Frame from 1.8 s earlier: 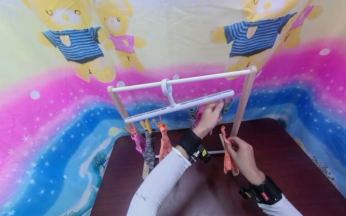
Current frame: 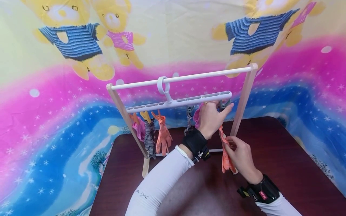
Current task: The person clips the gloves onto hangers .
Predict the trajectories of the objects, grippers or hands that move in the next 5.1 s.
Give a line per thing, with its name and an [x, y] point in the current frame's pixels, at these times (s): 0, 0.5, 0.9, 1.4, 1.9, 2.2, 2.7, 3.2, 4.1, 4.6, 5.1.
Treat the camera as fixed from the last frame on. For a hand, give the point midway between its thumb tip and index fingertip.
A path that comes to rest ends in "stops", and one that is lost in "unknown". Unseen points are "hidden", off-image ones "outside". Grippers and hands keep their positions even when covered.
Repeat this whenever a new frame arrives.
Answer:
orange glove: [226, 151] [226, 151] [226, 148] [228, 144] [228, 141] stops
left hand: [232, 106] [227, 110] [225, 110] [226, 109] [224, 108] [224, 108] [225, 110] [225, 111] [225, 111] [226, 112] [228, 112]
right hand: [226, 142] [227, 141] [227, 139] [229, 137] [230, 134] [231, 133] [229, 130] [228, 128] stops

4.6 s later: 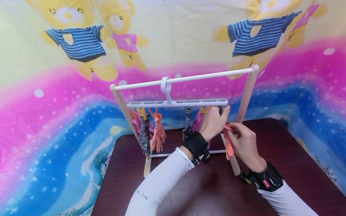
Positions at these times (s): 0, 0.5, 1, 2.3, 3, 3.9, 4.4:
orange glove: [229, 140] [228, 140] [228, 139] [228, 133] [226, 131] [216, 132] [216, 132]
left hand: [228, 114] [230, 114] [230, 112] [229, 123] [224, 136] [223, 154] [214, 161]
right hand: [229, 128] [229, 129] [229, 128] [232, 126] [232, 127] [229, 132] [228, 142]

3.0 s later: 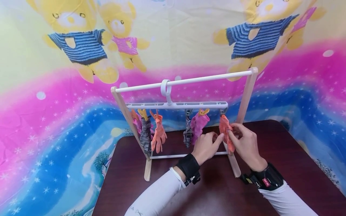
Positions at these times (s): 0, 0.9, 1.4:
orange glove: [226, 133] [216, 133] [216, 133]
left hand: [224, 137] [223, 155] [214, 162]
right hand: [231, 128] [228, 133] [228, 143]

